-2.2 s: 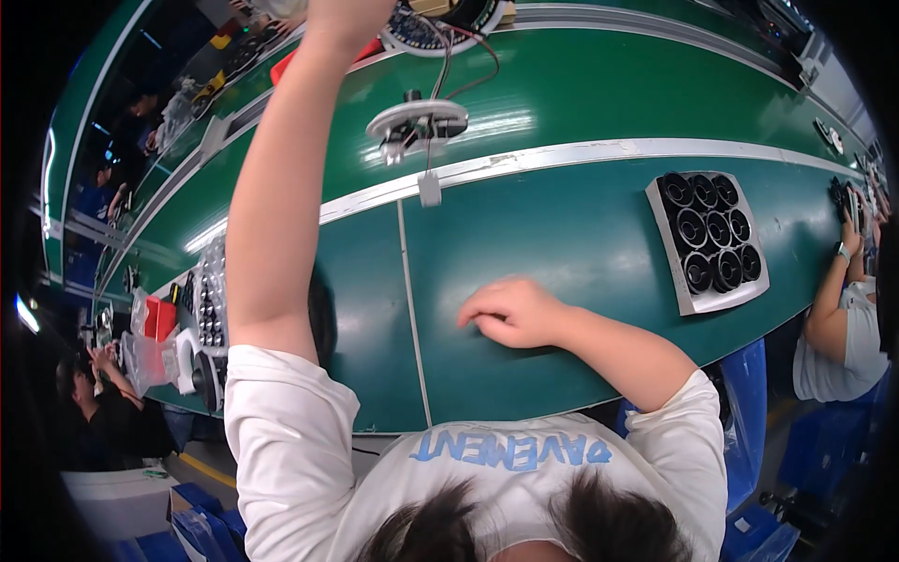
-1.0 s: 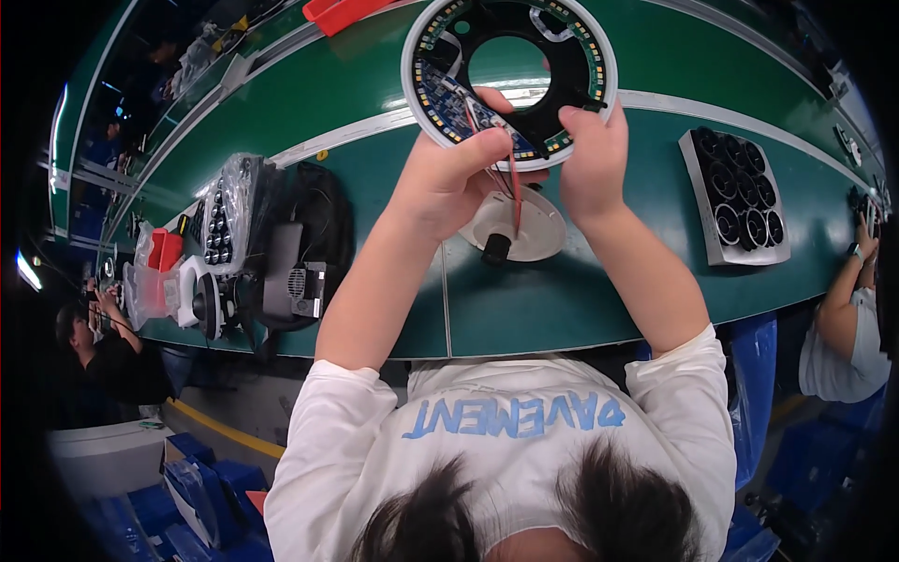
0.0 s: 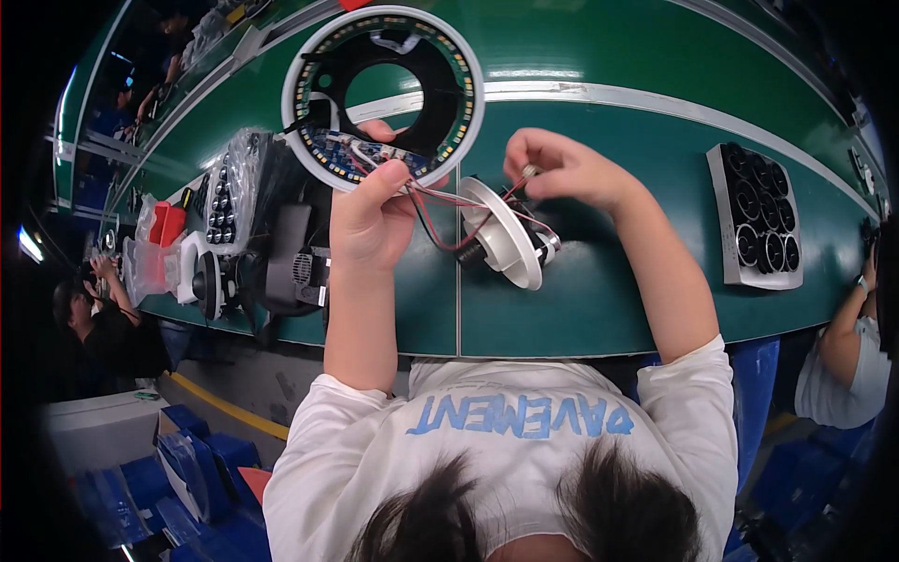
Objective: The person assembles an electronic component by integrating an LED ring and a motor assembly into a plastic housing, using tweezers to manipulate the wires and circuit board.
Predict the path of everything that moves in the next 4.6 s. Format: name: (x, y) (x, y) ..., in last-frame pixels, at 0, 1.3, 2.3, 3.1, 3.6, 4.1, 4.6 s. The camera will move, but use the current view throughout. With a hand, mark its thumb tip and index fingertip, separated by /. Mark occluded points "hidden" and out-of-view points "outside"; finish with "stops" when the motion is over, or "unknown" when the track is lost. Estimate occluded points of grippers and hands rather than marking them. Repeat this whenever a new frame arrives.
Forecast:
round LED ring housing: (384, 100) (395, 139) (408, 137) (460, 145) (493, 169) (501, 171) (493, 163)
white disc with motor assembly: (503, 233) (521, 252) (518, 252) (536, 225) (550, 250) (553, 259) (558, 247)
black plastic cone insert: (791, 253) (791, 253) (791, 253) (773, 248) (777, 193) (500, 161) (489, 158)
left hand: (401, 167)/(388, 130) (449, 191)/(405, 168) (444, 204)/(407, 159) (457, 206)/(437, 148) (494, 227)/(470, 166) (511, 227)/(491, 168) (505, 224)/(488, 172)
right hand: (534, 197)/(527, 172) (494, 204)/(489, 187) (488, 195)/(490, 188) (762, 262)/(779, 219) (764, 220)/(785, 162) (538, 181)/(512, 134) (599, 282)/(590, 272)

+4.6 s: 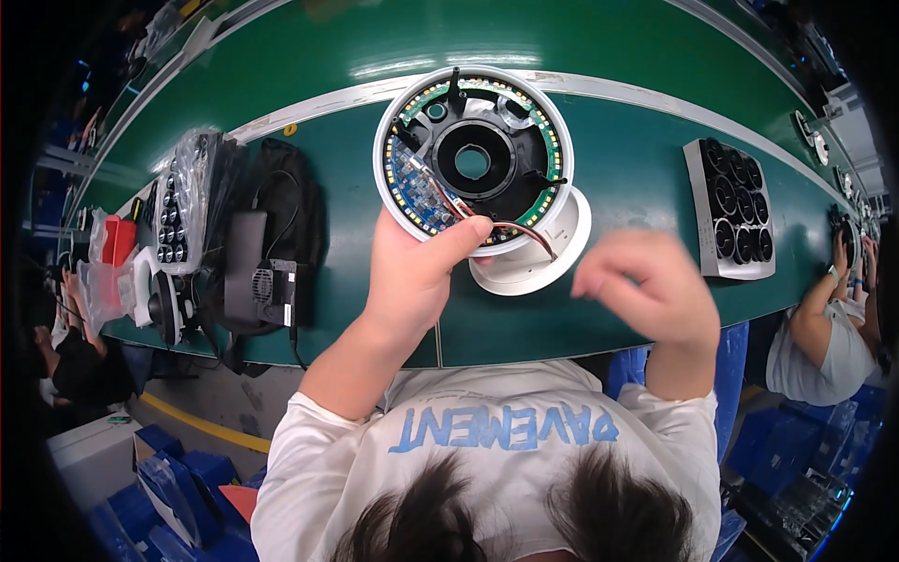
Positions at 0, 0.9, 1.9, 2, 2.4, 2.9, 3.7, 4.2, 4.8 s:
round LED ring housing: (473, 162) (511, 186) (535, 206) (536, 207) (536, 208) (541, 217) (510, 206) (538, 224) (518, 216)
white disc with motor assembly: (545, 253) (647, 226) (702, 288) (704, 291) (694, 281) (680, 267) (581, 248) (610, 268) (578, 252)
black plastic cone insert: (473, 159) (517, 185) (540, 200) (541, 201) (542, 206) (545, 216) (523, 208) (547, 226) hidden
left hand: (488, 230)/(466, 171) (519, 258)/(505, 213) (534, 277)/(522, 232) (535, 278)/(525, 233) (534, 281)/(525, 232) (549, 288)/(520, 212) (552, 283)/(510, 205) (561, 300)/(508, 219) (565, 312)/(507, 214)
right hand: (587, 287)/(577, 277) (620, 258)/(600, 220) (662, 337)/(659, 261) (663, 334)/(662, 262) unknown

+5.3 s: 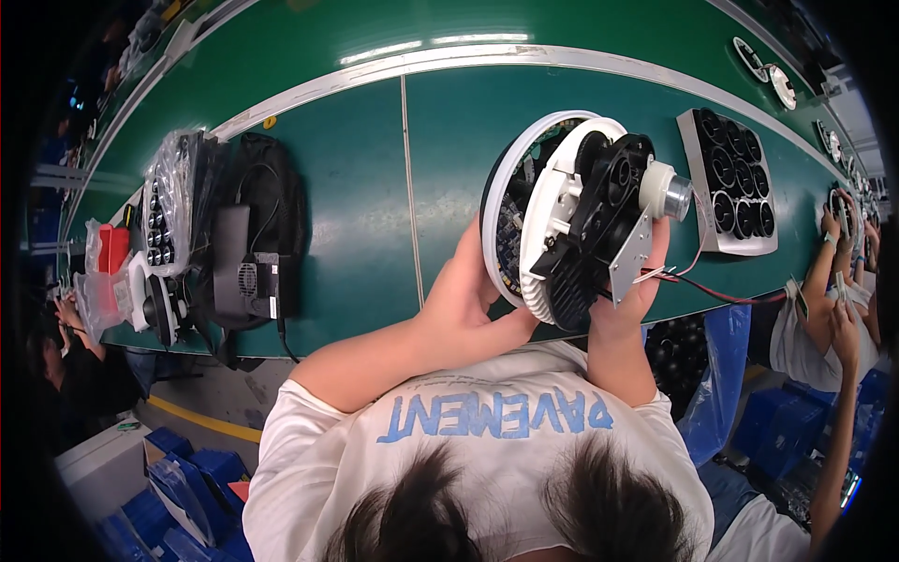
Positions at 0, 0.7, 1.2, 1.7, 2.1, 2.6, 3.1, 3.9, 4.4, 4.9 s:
round LED ring housing: (514, 200) (520, 206) (539, 194) (600, 231) (629, 253) (606, 231) (576, 223) outside outside (263, 39)
white disc with motor assembly: (587, 222) (586, 224) (572, 231) (487, 205) (527, 244) (520, 236) (519, 228) outside (374, 13) (303, 38)
left hand: (536, 320)/(515, 195) (536, 318)/(511, 190) (513, 291)/(528, 195) (434, 182)/(496, 175) (478, 222)/(534, 215) (491, 222)/(515, 194) (500, 233)/(511, 191) outside (383, 20)/outside outside
right hand: (621, 255)/(650, 166) (622, 246)/(649, 162) (617, 276)/(647, 187) (600, 239)/(578, 187) (558, 266)/(556, 207) (626, 254)/(610, 185) (614, 246)/(604, 193) (592, 136)/(583, 129) (598, 138)/(589, 136) (596, 142)/(584, 142)

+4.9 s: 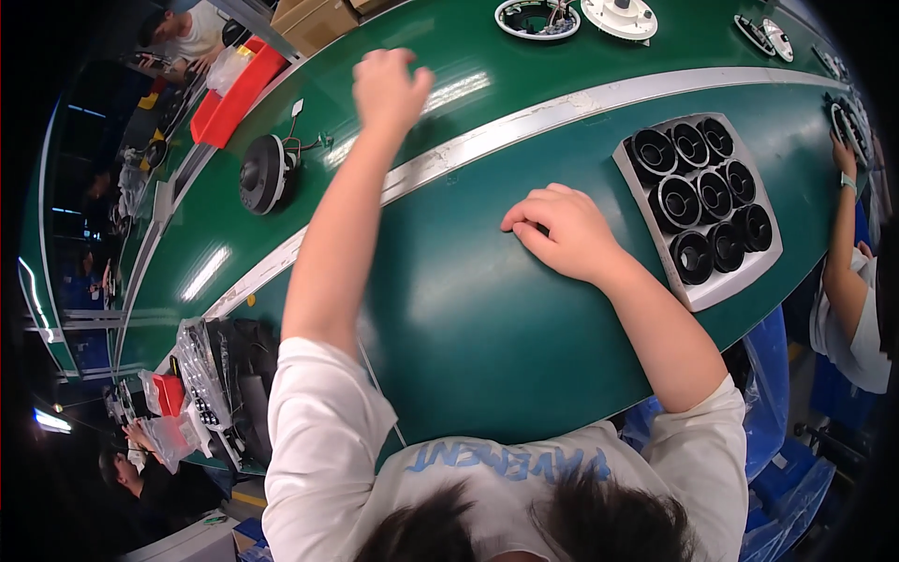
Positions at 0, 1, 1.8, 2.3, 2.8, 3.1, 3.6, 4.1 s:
round LED ring housing: (537, 18) outside (350, 304) (325, 281) (299, 289) (285, 293) (265, 298) (285, 302)
white disc with motor assembly: (618, 14) (431, 90) (431, 457) (408, 430) (429, 382) (416, 386) (406, 378) (440, 368)
left hand: (423, 73)/(406, 59) outside (225, 445)/(234, 337) (343, 408)/(312, 348) (328, 401)/(288, 355) (321, 393)/(280, 353) (309, 389)/(269, 353) (344, 390)/(271, 363)
right hand: (527, 228)/(517, 231) (522, 230)/(510, 228) (378, 333)/(351, 302) (383, 399)/(329, 299) (423, 411)/(397, 376) (382, 387)/(380, 372) (381, 429)/(363, 378) (369, 449)/(386, 399)

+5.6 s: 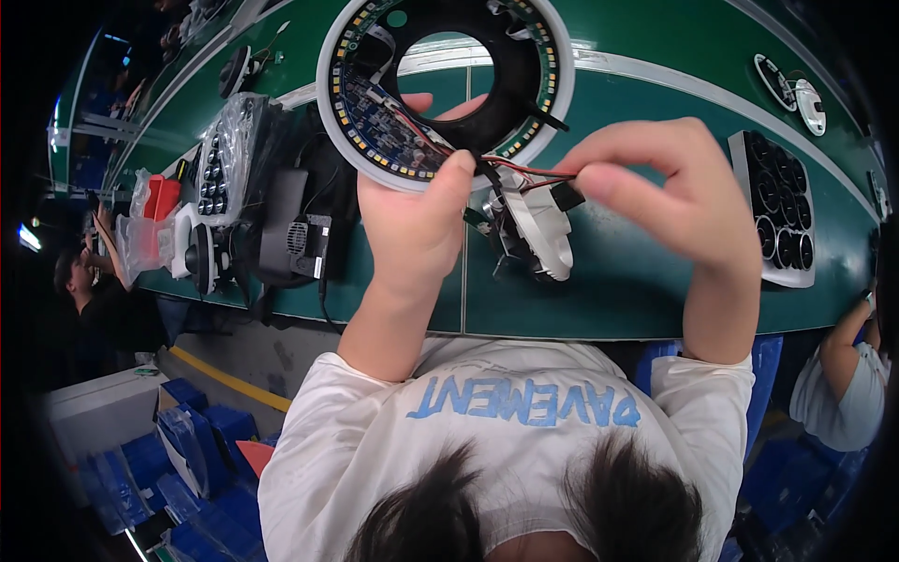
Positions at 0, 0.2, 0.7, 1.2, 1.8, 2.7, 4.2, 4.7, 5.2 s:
round LED ring housing: (445, 76) (447, 74) (482, 90) (475, 89) (501, 113) (525, 125) (584, 185) (556, 175) (569, 199)
white disc with motor assembly: (534, 225) (526, 219) (559, 202) (549, 223) (570, 233) (570, 251) (695, 253) (617, 221) (644, 242)
black plastic cone insert: (805, 251) (805, 251) (805, 251) (805, 251) (806, 257) (641, 138) (588, 182) hidden hidden
left hand: (473, 164)/(428, 97) (472, 155)/(427, 95) (497, 168)/(461, 103) (482, 154)/(457, 106) (488, 179)/(470, 122) (525, 195)/(502, 120) (580, 259)/(563, 185) (593, 266)/(570, 193) (610, 304)/(567, 198)
right hand: (585, 180)/(592, 182) (560, 277)/(573, 276) (549, 256)/(530, 231) (583, 344)/(593, 338) (805, 257)/(821, 248) (635, 206)/(648, 113) (690, 277)/(699, 240) (644, 261)/(687, 191) (672, 290)/(711, 197)

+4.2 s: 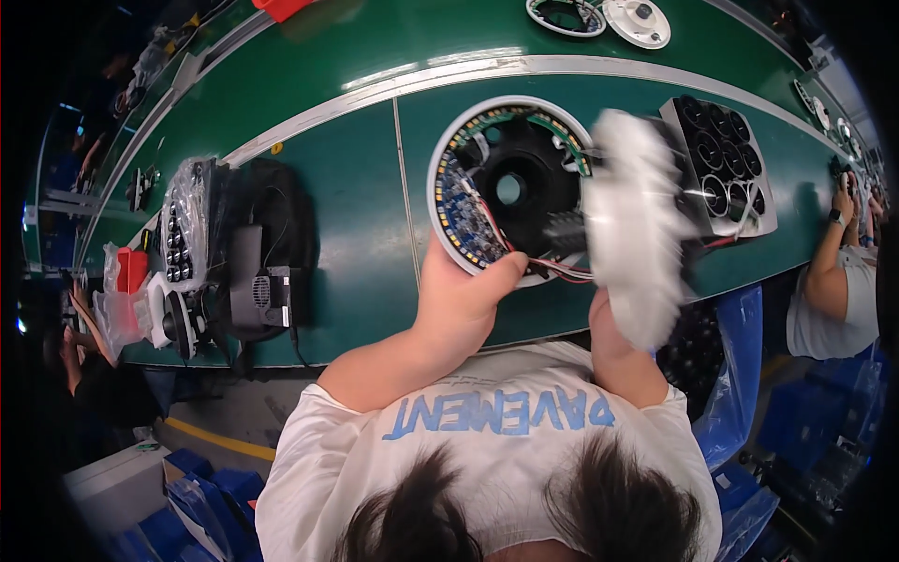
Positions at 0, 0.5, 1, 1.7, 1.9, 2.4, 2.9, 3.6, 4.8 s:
round LED ring housing: (513, 190) (484, 187) (501, 207) (512, 212) (511, 207) (526, 216) (627, 245) (630, 254) (504, 171)
white disc with motor assembly: (635, 228) (552, 216) (580, 229) (585, 224) (584, 219) (582, 237) (549, 238) (556, 257) (520, 233)
left hand: (523, 261)/(494, 195) (537, 264)/(502, 201) (561, 296)/(500, 206) (549, 324)/(521, 210) (550, 323)/(526, 215) (514, 284)/(527, 214) (463, 226)/(523, 216) (465, 245)/(525, 235) (497, 290)/(452, 187)
right hand: (634, 251)/(638, 214) (585, 247)/(617, 170) (612, 268)/(641, 169) (633, 258)/(640, 166) (618, 241)/(641, 167) (616, 267)/(623, 181) (574, 265)/(544, 223) (558, 283)/(536, 231) (563, 244)/(550, 179)

